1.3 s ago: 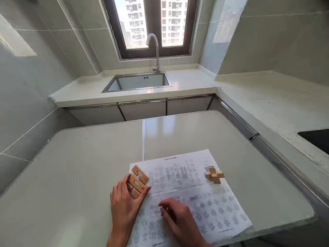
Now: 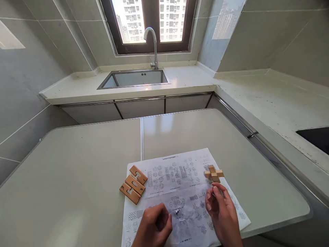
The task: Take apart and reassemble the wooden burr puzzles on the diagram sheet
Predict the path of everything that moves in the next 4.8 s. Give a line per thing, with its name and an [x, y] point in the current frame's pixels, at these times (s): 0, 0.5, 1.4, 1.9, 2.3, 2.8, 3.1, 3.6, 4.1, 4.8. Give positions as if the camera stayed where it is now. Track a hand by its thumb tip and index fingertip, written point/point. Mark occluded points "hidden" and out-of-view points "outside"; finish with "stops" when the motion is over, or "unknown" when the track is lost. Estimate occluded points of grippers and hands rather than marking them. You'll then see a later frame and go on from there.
notched wooden burr block: [214, 174] [214, 174] [208, 181] [173, 208] [166, 224] [168, 224] [166, 221] [161, 223] [159, 228] [160, 214]
notched wooden burr block: [214, 174] [214, 174] [208, 181] [173, 208] [170, 224] [172, 222] [170, 219] [172, 218] [168, 231] [171, 211]
notched wooden burr block with marked end: [214, 174] [214, 174] [208, 181] [174, 206] [161, 220] [165, 217] [165, 212] [161, 208] [164, 214] [171, 193]
left hand: [170, 215]/[162, 226] [170, 210]/[164, 220] [171, 209]/[165, 219] [163, 223]/[169, 194] outside/[164, 199] outside/[165, 202] [177, 238]/[163, 199] [166, 231]/[159, 198] [159, 238]/[159, 199] [163, 226]/[160, 199]
right hand: [214, 187]/[212, 187] [214, 187]/[219, 174] [216, 188]/[212, 190] [187, 218]/[182, 224] [173, 234]/[169, 220] [174, 223]/[170, 214] [177, 239]/[166, 203] [173, 218]/[164, 209] [172, 222]/[165, 234] [169, 200]/[168, 207]

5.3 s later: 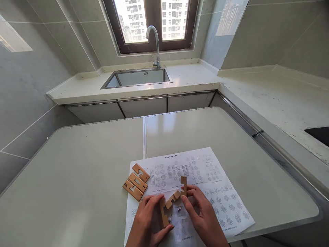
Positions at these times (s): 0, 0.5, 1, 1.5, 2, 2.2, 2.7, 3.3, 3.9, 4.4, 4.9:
notched wooden burr block: [164, 213] [165, 208] [160, 213] [154, 203] [145, 198] stops
notched wooden burr block: [173, 200] [173, 200] [165, 209] [159, 201] [151, 194] stops
notched wooden burr block with marked end: [184, 187] [185, 201] [171, 204] [164, 198] [158, 193] stops
left hand: [167, 224]/[164, 197] [168, 220]/[166, 193] [165, 218]/[169, 191] [159, 207]/[162, 186] [147, 200]/[142, 181] [127, 191]/[122, 186] [127, 191]/[122, 203] stops
right hand: [183, 196]/[180, 199] [184, 209]/[190, 215] [173, 216]/[174, 214] [177, 215]/[176, 215] [179, 211]/[178, 217] [188, 200]/[187, 206] [190, 192]/[190, 199] stops

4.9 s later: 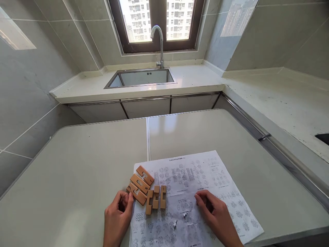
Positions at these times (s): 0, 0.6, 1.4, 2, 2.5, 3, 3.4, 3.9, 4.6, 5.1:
left hand: [133, 194]/[128, 207] [133, 194]/[127, 206] [132, 194]/[127, 207] [135, 196]/[130, 201] [142, 199]/[138, 188] [142, 198]/[136, 183] [141, 197]/[135, 182] [142, 196]/[135, 180] [142, 195]/[134, 180] [143, 190]/[136, 176]

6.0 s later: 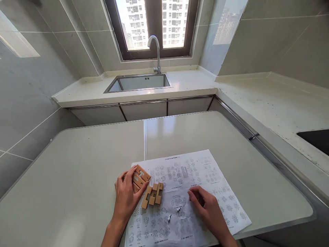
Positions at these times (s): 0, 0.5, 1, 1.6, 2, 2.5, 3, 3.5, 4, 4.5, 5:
flat wooden piece with C-shaped slot: [143, 174] [143, 174] [136, 175] [149, 171] [189, 189] [184, 189] [166, 184] [186, 186] [177, 186] [181, 186] [185, 184]
flat wooden piece with oval slot: [138, 180] [140, 181] [133, 182] [148, 179] [184, 193] [179, 192] [162, 188] [181, 189] [172, 189] [175, 189] [178, 185]
flat wooden piece with notched slot: [135, 187] [137, 186] [131, 187] [145, 185] hidden hidden hidden hidden [167, 194] [170, 193] [172, 190]
notched wooden burr block: [147, 198] [147, 198] [147, 198] [147, 198] [147, 198] [145, 196] [130, 194] stops
notched wooden burr block: [153, 194] [153, 194] [153, 194] [153, 194] [153, 194] [151, 192] [135, 189] stops
notched wooden burr block with marked end: [159, 193] [159, 193] [159, 193] [159, 193] [159, 193] [156, 188] [148, 188] [141, 187] stops
left hand: [146, 181]/[137, 168] [146, 181]/[139, 169] [139, 183]/[131, 171] [153, 183]/[145, 165] [191, 201]/[188, 179] [184, 200]/[182, 178] [166, 196]/[166, 175] [185, 197]/[186, 175] [176, 198]/[174, 173] [180, 200]/[180, 173] [181, 200]/[179, 171]
right hand: [190, 192]/[189, 198] [190, 192]/[189, 199] [191, 193]/[190, 200] [191, 193]/[190, 200] [201, 188]/[198, 191] [199, 190]/[196, 195] [197, 190]/[195, 195] [197, 189]/[194, 194] [197, 190]/[195, 197] [197, 190]/[195, 197] [189, 191]/[190, 190]

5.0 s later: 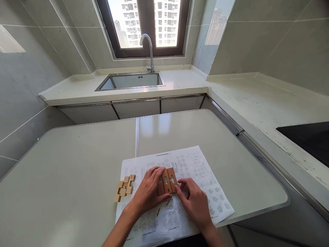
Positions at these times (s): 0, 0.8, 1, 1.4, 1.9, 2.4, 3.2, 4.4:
flat wooden piece with oval slot: [167, 181] [165, 181] [164, 182] [165, 181] [167, 180] [173, 180] [171, 181] [161, 197]
flat wooden piece with notched slot: [160, 186] [158, 186] [156, 188] [153, 185] [154, 183] [161, 185] [161, 188] [162, 188]
left hand: [169, 195]/[167, 168] [165, 196]/[162, 169] [160, 196]/[160, 172] [153, 196]/[154, 181] [153, 190]/[150, 193] [158, 192]/[158, 206] [157, 193]/[153, 208] [160, 197]/[163, 207]
right hand: [177, 186]/[178, 185] [175, 184]/[179, 181] [168, 191]/[170, 190] [164, 188]/[167, 184] [170, 188]/[170, 191] [174, 187]/[176, 195] [175, 192]/[173, 192] [167, 206]/[162, 205]

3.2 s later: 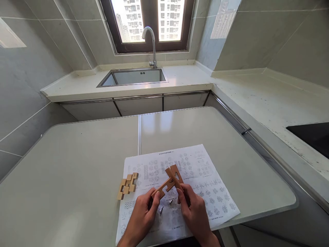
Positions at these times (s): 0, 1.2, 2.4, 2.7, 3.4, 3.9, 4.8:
flat wooden piece with C-shaped slot: [177, 175] [177, 175] [177, 177] [177, 176] [171, 194] [163, 201] [158, 209]
flat wooden piece with oval slot: [174, 179] [164, 196] [158, 197] [159, 197] [153, 191] [152, 194] [172, 207]
flat wooden piece with notched slot: [164, 187] [165, 187] [160, 189] [160, 191] [155, 184] [158, 186] [166, 204]
left hand: [161, 192]/[156, 206] [164, 196]/[166, 206] [156, 197]/[158, 212] [159, 201]/[163, 206] [155, 195]/[162, 204] [157, 201]/[161, 215] [168, 218]/[169, 236]
right hand: [179, 191]/[176, 191] [171, 205]/[166, 203] [182, 187]/[183, 189] [178, 181]/[181, 180] [179, 194]/[173, 193] [171, 198]/[165, 197] [172, 198]/[169, 199]

